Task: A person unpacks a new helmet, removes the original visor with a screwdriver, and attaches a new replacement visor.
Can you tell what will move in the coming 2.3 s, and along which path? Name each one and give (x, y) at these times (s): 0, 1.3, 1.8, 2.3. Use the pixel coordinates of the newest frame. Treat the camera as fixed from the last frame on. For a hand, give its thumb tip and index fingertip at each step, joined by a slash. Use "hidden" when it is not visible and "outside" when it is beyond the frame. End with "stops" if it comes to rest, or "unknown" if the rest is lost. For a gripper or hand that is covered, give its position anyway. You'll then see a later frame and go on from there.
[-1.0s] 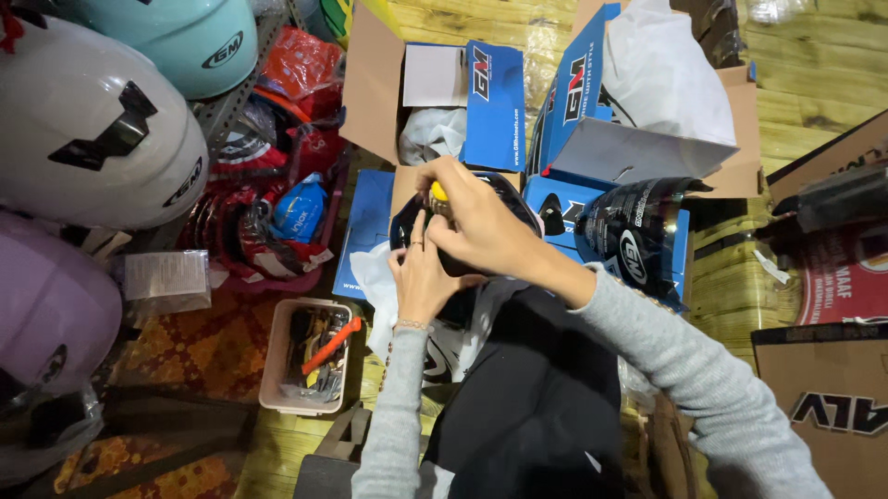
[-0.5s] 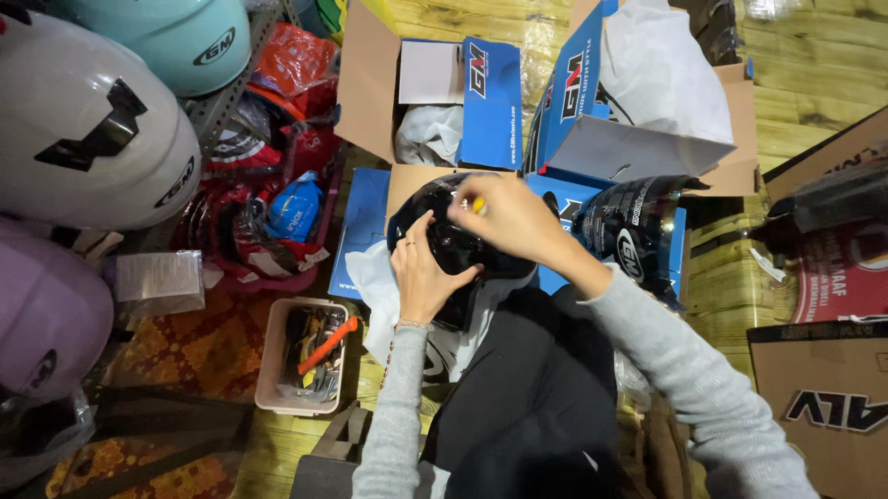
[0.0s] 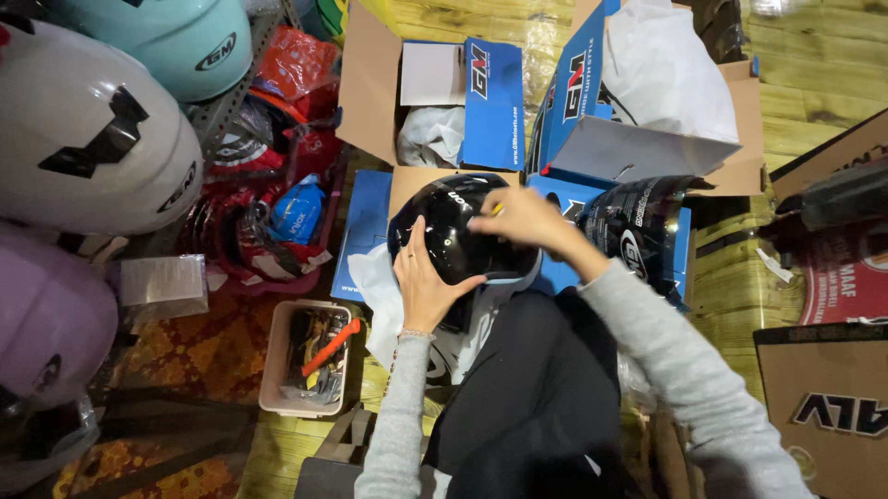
yellow-handled screwdriver: (497, 211) hidden (589, 289) (589, 289)
left hand: (489, 287)/(421, 226) (490, 277)/(435, 224) (445, 259)/(425, 227) (397, 280)/(421, 276)
right hand: (467, 233)/(484, 226) (570, 205)/(577, 217) (471, 280)/(466, 233) (491, 275)/(456, 255)

